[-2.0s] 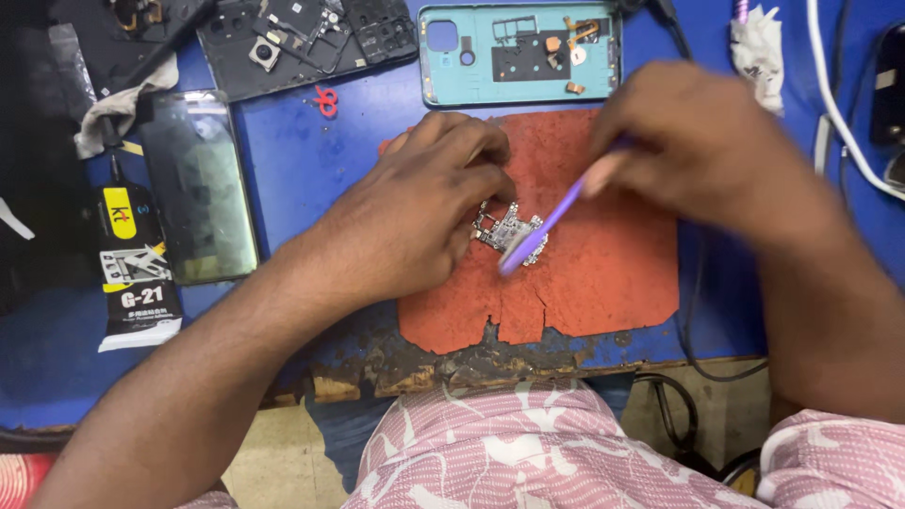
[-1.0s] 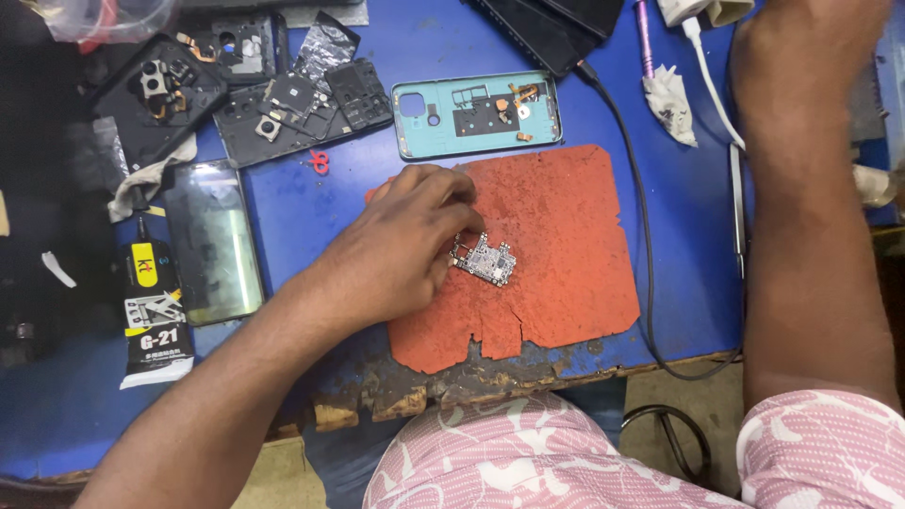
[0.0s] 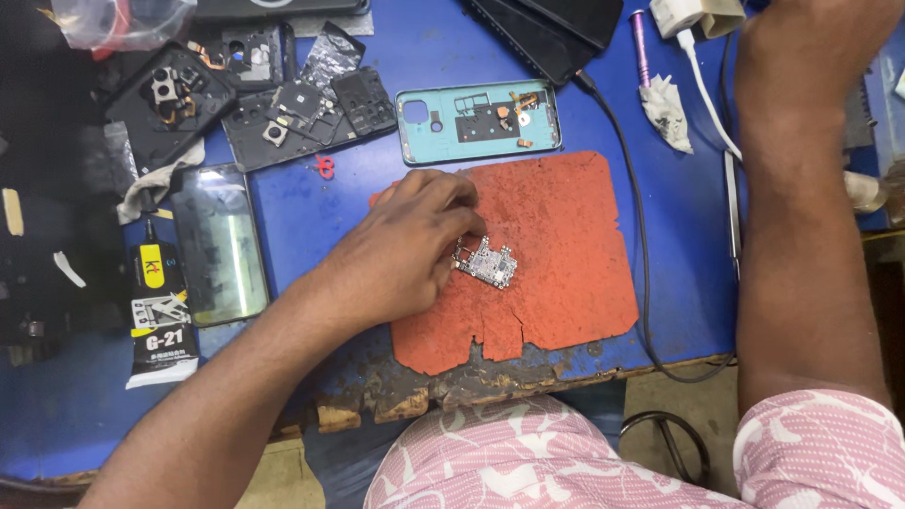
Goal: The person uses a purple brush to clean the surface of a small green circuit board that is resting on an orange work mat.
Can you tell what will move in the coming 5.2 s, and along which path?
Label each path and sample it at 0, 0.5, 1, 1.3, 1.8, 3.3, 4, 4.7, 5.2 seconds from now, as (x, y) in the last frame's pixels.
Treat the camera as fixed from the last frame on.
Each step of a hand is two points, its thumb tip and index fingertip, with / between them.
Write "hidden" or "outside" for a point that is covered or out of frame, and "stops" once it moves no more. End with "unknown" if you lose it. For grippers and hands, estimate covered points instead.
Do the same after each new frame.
purple toothbrush: hidden hidden (688, 54) (511, 248) (517, 244) (517, 256) (524, 248) (535, 236) (525, 234)
left hand: (447, 261)/(477, 235) (446, 263)/(480, 237) (447, 258)/(478, 234) (449, 262)/(475, 242) (445, 261)/(471, 247) (453, 262)/(454, 244) stops
right hand: outside/(787, 16) (809, 16)/(789, 28) (756, 63)/(734, 68) (620, 186)/(555, 193) (607, 180)/(547, 189) (610, 204)/(562, 198) (599, 205)/(551, 202) (602, 189)/(566, 189) (604, 198)/(558, 189)

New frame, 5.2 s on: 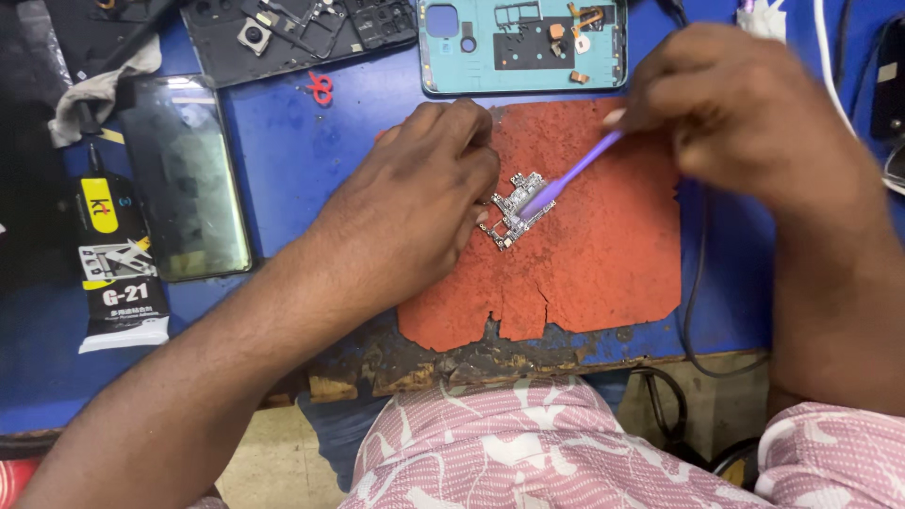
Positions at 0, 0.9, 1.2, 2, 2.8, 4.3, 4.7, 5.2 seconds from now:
purple toothbrush: (564, 178) (568, 166) (575, 157) (546, 182) (569, 161) (559, 163) (540, 200) (577, 170)
right hand: (672, 142)/(619, 126) (667, 128)/(620, 115) (678, 124)/(627, 106) (666, 135)/(619, 125) (680, 112)/(638, 104) (666, 127)/(609, 109) (662, 144)/(616, 133) (680, 136)/(628, 113)

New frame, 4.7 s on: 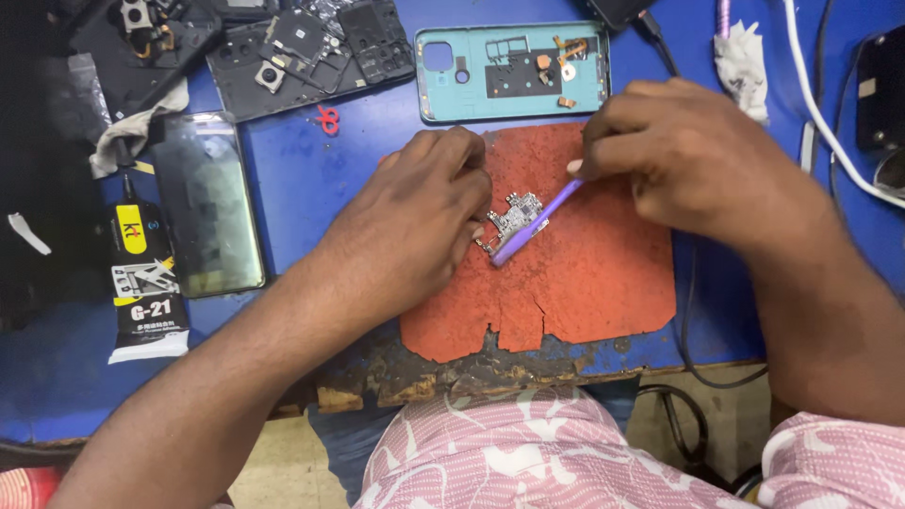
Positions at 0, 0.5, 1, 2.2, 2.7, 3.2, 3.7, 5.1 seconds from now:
purple toothbrush: (537, 222) (571, 192) (553, 211) (539, 210) (543, 197) (554, 188) (531, 217) (563, 198)
right hand: (652, 165)/(606, 157) (668, 158)/(616, 138) (659, 172)/(607, 161) (655, 171)/(601, 154) (653, 158)/(608, 143) (643, 153)/(604, 143) (640, 174)/(590, 162) (661, 165)/(609, 146)

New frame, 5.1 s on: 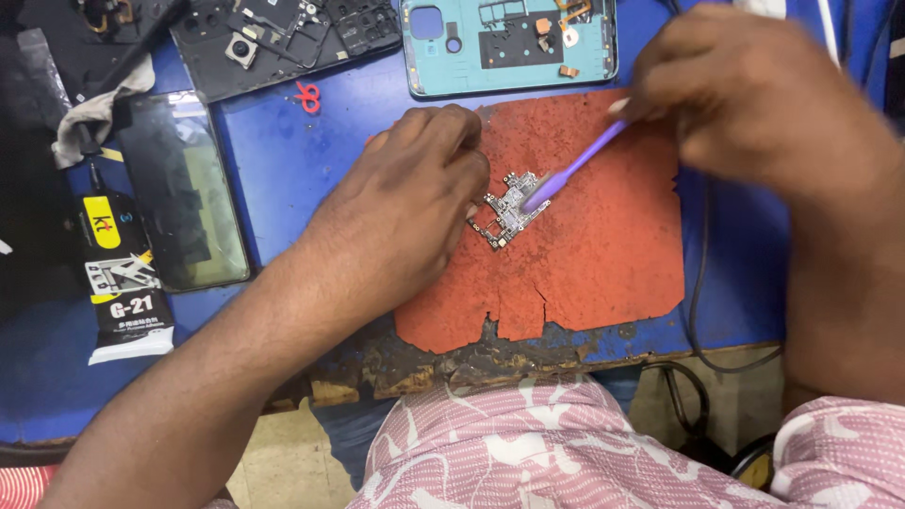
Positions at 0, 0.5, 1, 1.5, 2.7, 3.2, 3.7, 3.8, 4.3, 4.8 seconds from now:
purple toothbrush: (570, 170) (564, 186) (551, 200) (568, 172) (524, 208) (556, 178) (534, 208) (546, 197) (629, 92) (545, 231)
small phone circuit board: (512, 206) (513, 206) (511, 207) (513, 208) (512, 204) (514, 203) (512, 202) (512, 202) (516, 207) (505, 235)
left hand: (458, 201)/(470, 187) (461, 200)/(471, 187) (459, 204)/(469, 188) (458, 201)/(469, 187) (467, 208)/(473, 191) (468, 205)/(474, 187) (462, 210)/(472, 187) (462, 207)/(473, 183) (501, 251)/(478, 174) (466, 248)/(490, 189)
right hand: (678, 132)/(621, 110) (676, 147)/(618, 130) (675, 141)/(626, 126) (647, 137)/(618, 121) (636, 148)/(587, 148) (673, 139)/(612, 119) (652, 148)/(599, 135) (665, 149)/(606, 137) (685, 66)/(682, 58) (591, 171)/(602, 147)

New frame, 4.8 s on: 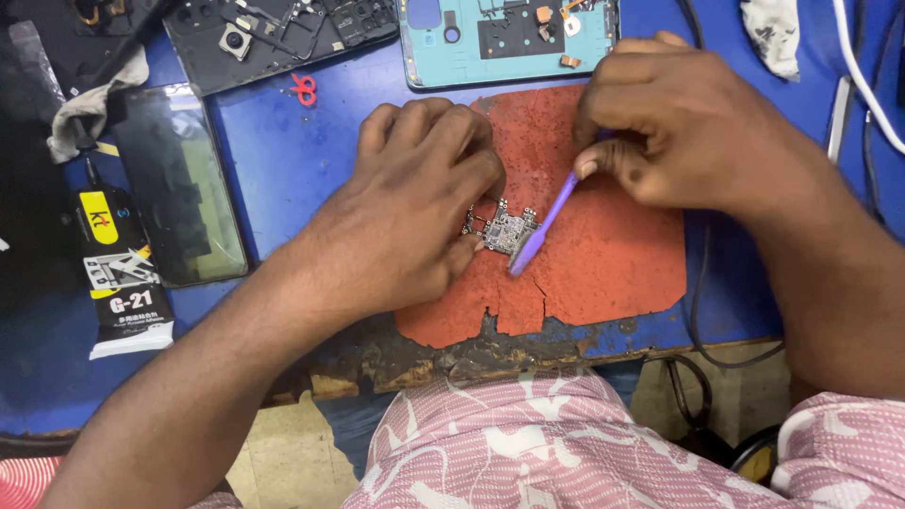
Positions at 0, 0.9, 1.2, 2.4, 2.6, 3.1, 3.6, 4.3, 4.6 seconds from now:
purple toothbrush: (544, 226) (551, 220) (546, 228) (529, 219) (545, 188) (527, 213) (521, 215) (533, 197) (523, 216)
left hand: (464, 243)/(488, 184) (464, 248)/(490, 188) (464, 246)/(489, 187) (469, 248)/(490, 189) (464, 245)/(492, 184) (457, 238)/(488, 191) (458, 231)/(486, 199) (456, 220)/(490, 186) (455, 225)/(487, 188)
right hand: (592, 165)/(602, 140) (605, 148)/(619, 134) (603, 153)/(617, 143) (589, 148)/(605, 135) (580, 141)/(597, 123) (613, 158)/(587, 160) (590, 149)/(586, 149) (614, 159)/(592, 159) (608, 163)/(592, 160)

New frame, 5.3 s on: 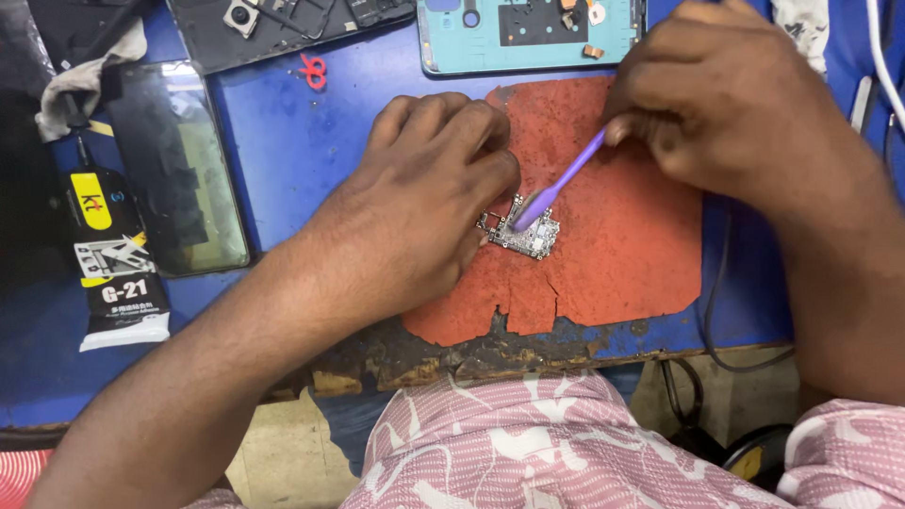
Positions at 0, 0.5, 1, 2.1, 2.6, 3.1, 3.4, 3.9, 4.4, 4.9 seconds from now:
purple toothbrush: (559, 184) (542, 219) (550, 209) (578, 159) (563, 201) (576, 183) (591, 173) (551, 222) (569, 173) (576, 163)
small phone circuit board: (522, 230) (525, 226) (522, 226) (518, 204) stops
left hand: (470, 212)/(502, 183) (470, 224)/(504, 182) (470, 214)/(504, 179) (487, 252)/(482, 146) (478, 218)/(476, 176) (472, 212)/(476, 180) (478, 209)/(480, 175) (485, 214)/(485, 177) (487, 221)/(483, 179) (493, 218)/(488, 176)
right hand: (617, 141)/(617, 128) (633, 159)/(614, 156) (639, 145)/(617, 143) (633, 126)/(642, 108) (634, 143)/(642, 136) (640, 136)/(636, 122) (647, 123)/(650, 108) (630, 162)/(638, 149) (635, 123)/(638, 111) (624, 129)/(639, 113)

